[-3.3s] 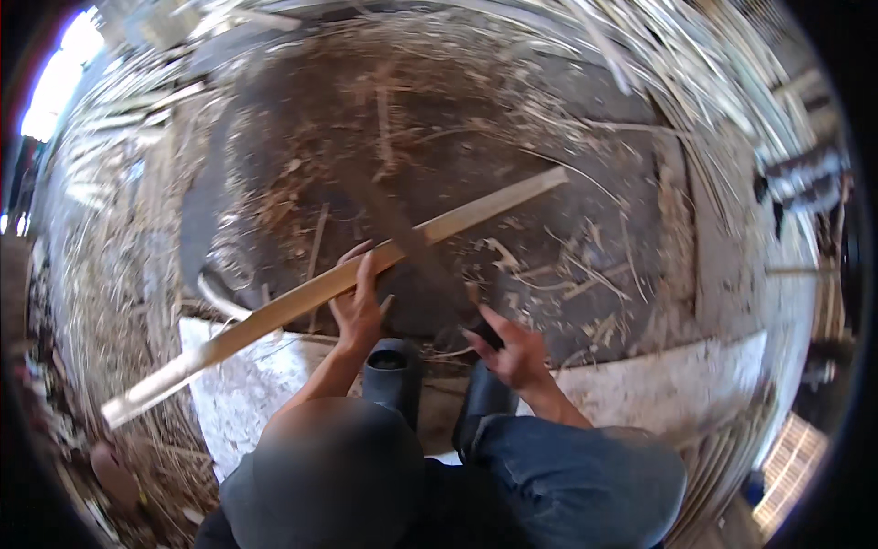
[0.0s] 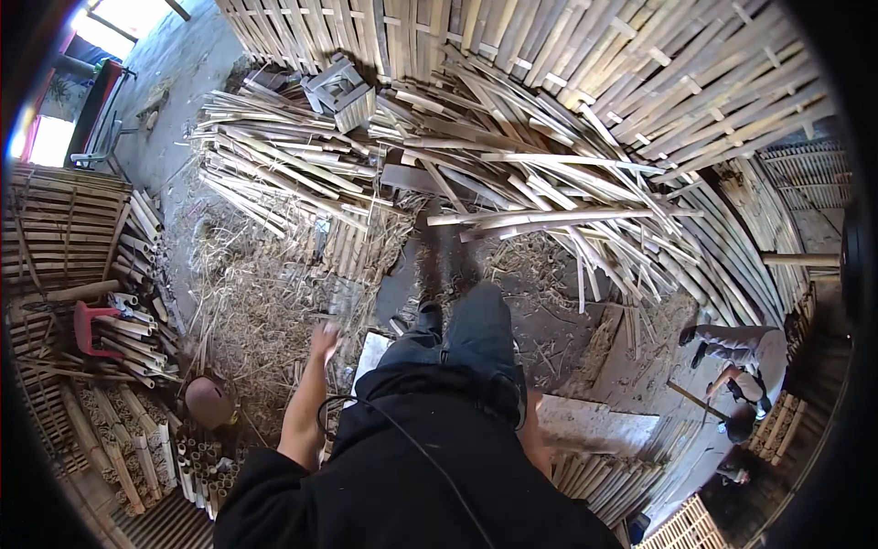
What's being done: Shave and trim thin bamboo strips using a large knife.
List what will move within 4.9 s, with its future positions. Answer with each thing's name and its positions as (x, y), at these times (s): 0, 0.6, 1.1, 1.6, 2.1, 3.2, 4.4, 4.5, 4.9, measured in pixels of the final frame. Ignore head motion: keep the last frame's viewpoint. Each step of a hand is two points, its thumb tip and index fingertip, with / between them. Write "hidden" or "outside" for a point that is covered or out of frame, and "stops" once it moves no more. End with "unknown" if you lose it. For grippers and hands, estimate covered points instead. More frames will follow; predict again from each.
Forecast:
large knife with dark handle: hidden (536, 255) (473, 318) (493, 331) (501, 360) (570, 453) (618, 275) (610, 270) (615, 306)
small wooden slatted stool: (339, 93) (339, 93) (339, 93) (368, 101) (363, 120) (509, 357) (511, 338) (506, 337) (509, 343)
left hand: (344, 327)/(340, 325) (354, 202)/(353, 203) (384, 125)/(372, 102) (358, 108)/(351, 95) (354, 122)/(340, 109) (480, 348)/(472, 342) (522, 368)/(521, 368) (526, 363)/(523, 361) (539, 276)/(536, 266)
right hand: (527, 390)/(532, 391) (527, 268)/(535, 271) (468, 331)/(485, 333) (475, 342)/(490, 346) (493, 361)/(506, 366) (562, 475)/(568, 473) (592, 314)/(601, 313) (591, 310)/(599, 310) (601, 323)/(603, 324)

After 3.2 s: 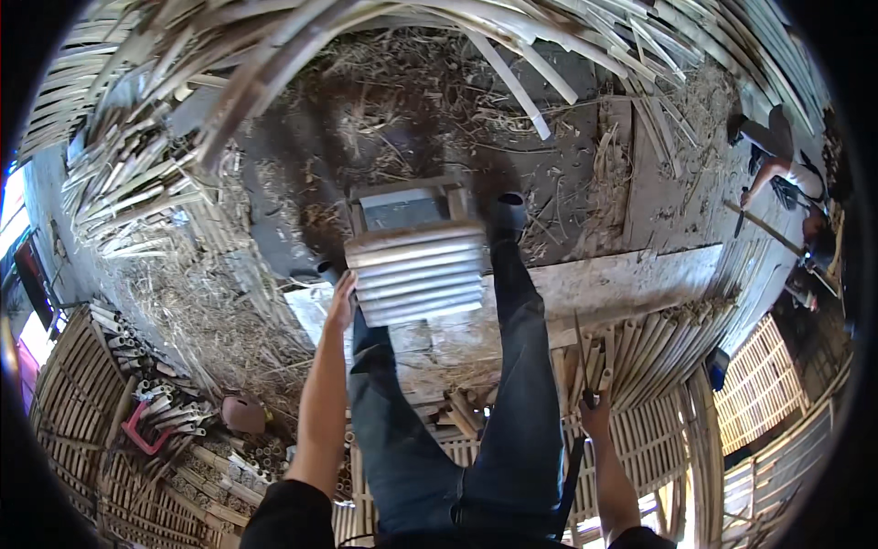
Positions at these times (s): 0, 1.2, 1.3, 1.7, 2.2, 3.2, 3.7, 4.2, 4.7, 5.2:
large knife with dark handle: (583, 360) (505, 17) (463, 13) (458, 131) (508, 34) (584, 57) (627, 78) (695, 122) (708, 230) (676, 109)
small wooden slatted stool: (414, 254) (399, 224) (388, 229) (396, 236) stops
wide pale bamboo strip: hidden hidden hidden hidden hidden (405, 98) (399, 88) (445, 100) (494, 33) (193, 115)
left hand: (348, 279)/(343, 266) (448, 258)/(451, 254) (449, 248)/(449, 243) (365, 111)/(356, 97) (366, 152)/(362, 135) (373, 90)/(376, 74) (331, 89)/(332, 75) (422, 105)/(424, 89) (419, 61)/(418, 39) (225, 115)/(232, 83)
right hand: (575, 403)/(585, 394) (495, 135)/(514, 124) (480, 130)/(503, 122) (464, 206)/(479, 200) (504, 96)/(529, 85) (583, 108)/(595, 103) (615, 129)/(619, 127) (695, 154)/(683, 157) (711, 214)/(702, 205) (632, 139)/(648, 140)

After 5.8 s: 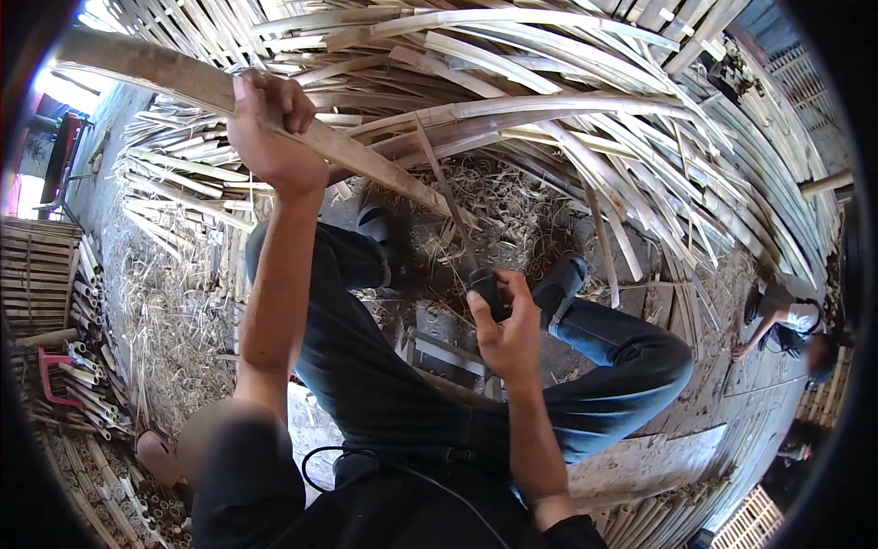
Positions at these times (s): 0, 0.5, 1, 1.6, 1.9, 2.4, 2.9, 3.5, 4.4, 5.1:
large knife with dark handle: (454, 213) (510, 268) (527, 278) (526, 264) (505, 267) (517, 268) (498, 280) (530, 270) (509, 281) (481, 237)
wide pale bamboo strip: (268, 110) (319, 178) (429, 145) (457, 171) (443, 180) (411, 142) (414, 143) (428, 151) (388, 123) (380, 106)
left hand: (234, 86)/(271, 82) (243, 158)/(295, 130) (395, 97)/(432, 90) (414, 105)/(446, 99) (394, 113)/(424, 115) (375, 65)/(368, 107) (400, 89)/(390, 96) (433, 109)/(420, 110) (366, 60)/(361, 91) (347, 40)/(350, 48)
right hand: (482, 292)/(497, 274) (514, 328)/(516, 330) (520, 324)/(511, 338) (507, 332)/(507, 325) (491, 330)/(496, 327) (488, 346)/(490, 340) (495, 341)/(501, 339) (501, 343)/(507, 344) (497, 321)/(508, 323) (475, 304)/(490, 303)

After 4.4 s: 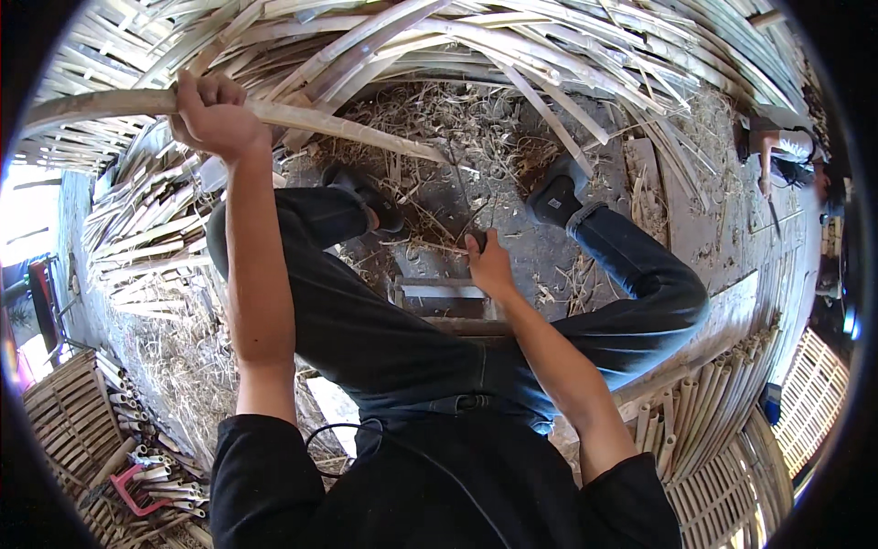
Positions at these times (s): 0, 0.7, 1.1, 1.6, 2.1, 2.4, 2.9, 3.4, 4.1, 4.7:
large knife with dark handle: (462, 192) (413, 162) (379, 154) (453, 167) (429, 141) (410, 172) (437, 177) (459, 184) (485, 188) (488, 204)
wide pale bamboo strip: (233, 107) (238, 94) (243, 97) (245, 79) (253, 80) (249, 89) (266, 75) (263, 87) (250, 83) (260, 56)
left hand: (184, 71)/(195, 97) (174, 63)/(190, 64) (168, 63)/(192, 62) (180, 59)/(199, 64) (185, 51)/(190, 64) (171, 62)/(181, 75) (218, 35)/(216, 46) (228, 62)/(205, 59) (220, 60)/(212, 68) (236, 51)/(220, 33)
right hand: (465, 237)/(481, 235) (435, 230)/(451, 223) (416, 230)/(432, 232) (464, 213)/(473, 224) (449, 221)/(449, 205) (436, 239)/(441, 219) (452, 223)/(455, 212) (457, 213)/(461, 206) (488, 216)/(491, 213) (478, 224)/(484, 222)

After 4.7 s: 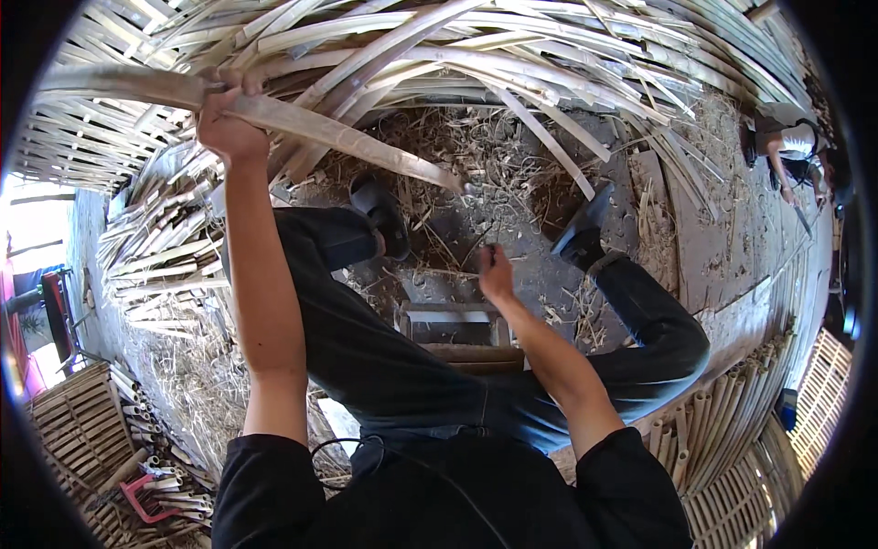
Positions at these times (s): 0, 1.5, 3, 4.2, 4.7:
large knife with dark handle: (484, 231) (431, 204) (396, 220) (496, 292) (489, 288)
wide pale bamboo strip: (247, 107) (246, 112) (215, 120) (219, 156) hidden
left hand: (224, 104)/(208, 86) (238, 115)/(225, 84) (209, 113)/(223, 76) unknown
right hand: (475, 251)/(481, 248) (442, 251)/(454, 241) (412, 286)/(429, 264) (489, 297)/(502, 288) (483, 297)/(497, 286)

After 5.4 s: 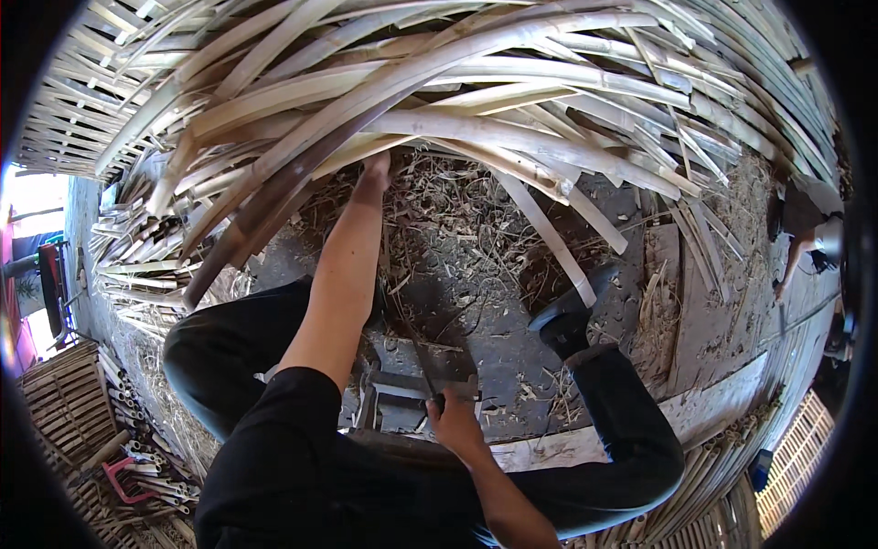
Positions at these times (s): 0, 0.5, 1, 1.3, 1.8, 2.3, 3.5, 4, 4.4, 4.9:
large knife with dark handle: (418, 350) (421, 342) (437, 360) (431, 370) (460, 375) hidden (365, 379) (440, 401) (357, 359) (333, 360)
bamboo strip with dark inner face: hidden (398, 159) (457, 242) (389, 276) (564, 321) (152, 319) (142, 272) (144, 265) (141, 326) (152, 378)
left hand: (398, 142)/(401, 147) (395, 137)/(394, 137) (420, 220)/(424, 224) (366, 252)/(369, 254) (501, 323)/(506, 283) (211, 352)/(239, 301) (101, 262)/(138, 234) (96, 270)/(140, 203) (102, 342)/(111, 250) (116, 391)/(143, 309)
right hand: (433, 403)/(451, 394) (430, 399)/(448, 393) (439, 394)/(458, 384) (436, 396)/(455, 383) (441, 402)/(456, 388) (449, 392)/(465, 382) (392, 433)/(415, 406) (462, 479)/(486, 448) (384, 430)/(397, 401) (377, 454)/(390, 418)

